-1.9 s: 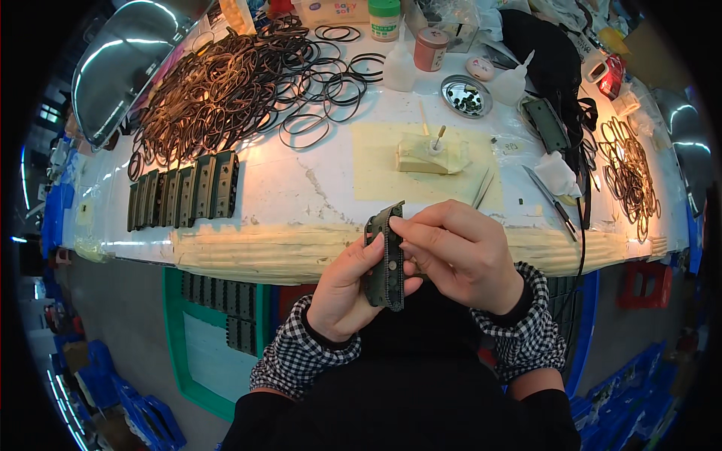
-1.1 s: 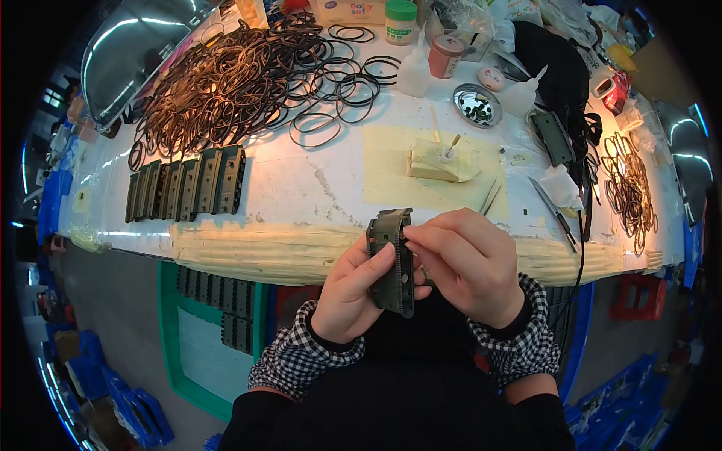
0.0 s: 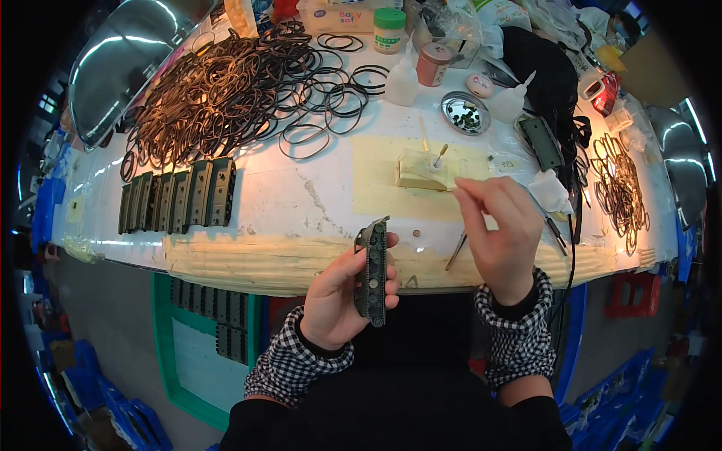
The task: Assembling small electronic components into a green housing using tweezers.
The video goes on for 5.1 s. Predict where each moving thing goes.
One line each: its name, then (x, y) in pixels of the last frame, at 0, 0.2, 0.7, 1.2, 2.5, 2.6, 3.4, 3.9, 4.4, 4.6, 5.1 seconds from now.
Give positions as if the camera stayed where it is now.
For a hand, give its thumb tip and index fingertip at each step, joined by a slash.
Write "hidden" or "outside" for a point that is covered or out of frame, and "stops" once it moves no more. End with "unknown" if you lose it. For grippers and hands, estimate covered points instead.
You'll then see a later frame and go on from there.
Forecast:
green model tank hull: (372, 272) (373, 270) (375, 272) (375, 274) (353, 266) (355, 267) (376, 275) stops
needle glue applicator: (441, 152) (440, 157) (414, 222) (403, 224) (445, 155) stops
small round model wheel: (416, 233) (416, 233) (416, 233) (416, 233) hidden hidden (387, 243) (390, 243) hidden hidden hidden
left hand: (355, 248)/(393, 234) (354, 249)/(392, 232) (356, 250)/(395, 237) (358, 248)/(396, 237) (332, 247)/(366, 229) (335, 248)/(369, 230) (362, 256)/(389, 250) (364, 251)/(391, 251) stops
right hand: (459, 198)/(463, 188) (450, 153)/(456, 146) (426, 208)/(425, 204) (416, 214)/(410, 209) (436, 244)/(430, 233) (432, 238)/(429, 229) (397, 247)/(401, 239) (402, 252)/(395, 236) (412, 262)/(392, 237) (415, 260)/(391, 237) (409, 244)/(392, 230)

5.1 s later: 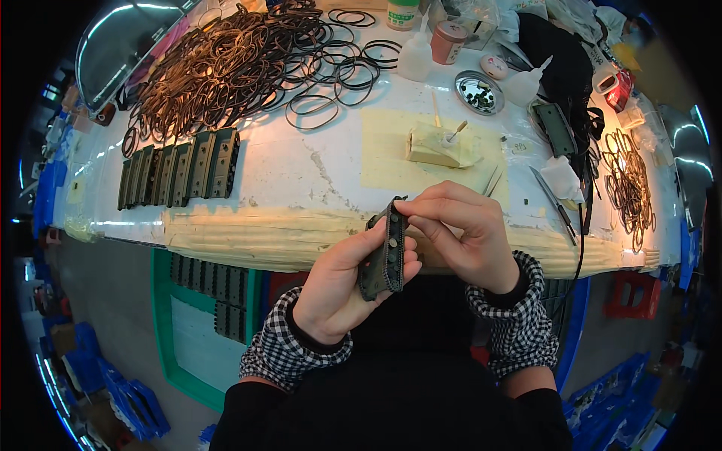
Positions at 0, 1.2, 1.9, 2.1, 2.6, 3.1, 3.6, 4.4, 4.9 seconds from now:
green model tank hull: (385, 249) (387, 251) (382, 244) (372, 229) (364, 218) (364, 220) (353, 206) (382, 216) (380, 225)
small round model wheel: hidden (405, 221) (391, 227) hidden hidden hidden (336, 185) (352, 220) (357, 241)
left hand: (371, 221)/(398, 227) (375, 231)/(400, 221) (366, 227)/(395, 217) (364, 236)/(387, 219) (368, 228)/(373, 200) (370, 216)/(372, 195) (326, 201)/(348, 172) unknown
right hand: (418, 220)/(402, 204) (424, 243)/(409, 216) (423, 253)/(415, 229) (414, 257)/(412, 236) (420, 249)/(415, 226) (424, 232)/(410, 210) (399, 260)/(410, 226) (431, 229)/(427, 208) (429, 227)/(424, 203)

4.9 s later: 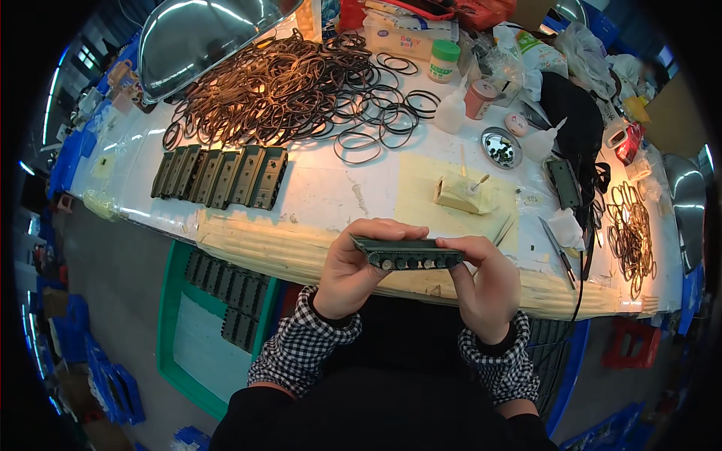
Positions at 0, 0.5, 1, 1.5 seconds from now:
green model tank hull: (408, 254) (399, 236) (374, 211) (318, 166)
left hand: (391, 264)/(400, 234) (387, 247)/(398, 230) (351, 226)/(368, 202) (325, 191)/(324, 163)
right hand: (448, 261)/(446, 239) (445, 256)/(452, 222) (452, 256)/(459, 228) (452, 256)/(457, 233)

